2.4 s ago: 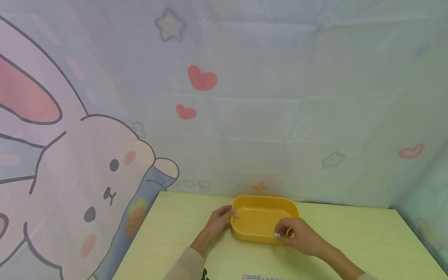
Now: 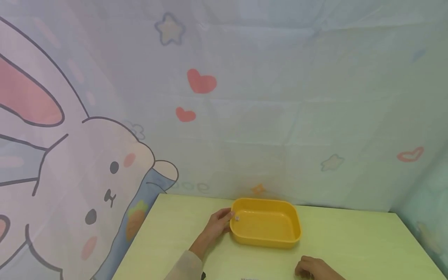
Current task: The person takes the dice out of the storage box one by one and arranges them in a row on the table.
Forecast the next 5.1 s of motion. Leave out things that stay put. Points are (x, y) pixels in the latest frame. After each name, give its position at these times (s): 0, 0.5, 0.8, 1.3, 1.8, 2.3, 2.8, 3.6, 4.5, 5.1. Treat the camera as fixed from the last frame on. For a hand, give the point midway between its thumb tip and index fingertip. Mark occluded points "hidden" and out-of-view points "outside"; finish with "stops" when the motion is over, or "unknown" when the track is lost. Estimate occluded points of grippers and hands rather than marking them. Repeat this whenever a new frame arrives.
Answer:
small white die: (237, 219) (237, 219) (237, 219) (237, 219) (237, 219) (238, 220) (237, 224) (286, 242) outside (310, 278)

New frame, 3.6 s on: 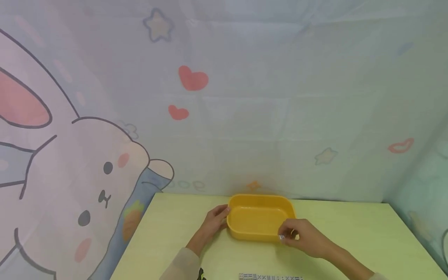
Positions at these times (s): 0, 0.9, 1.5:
small white die: (282, 237) (309, 279) (307, 272)
right hand: (274, 233) (299, 270) (296, 265)

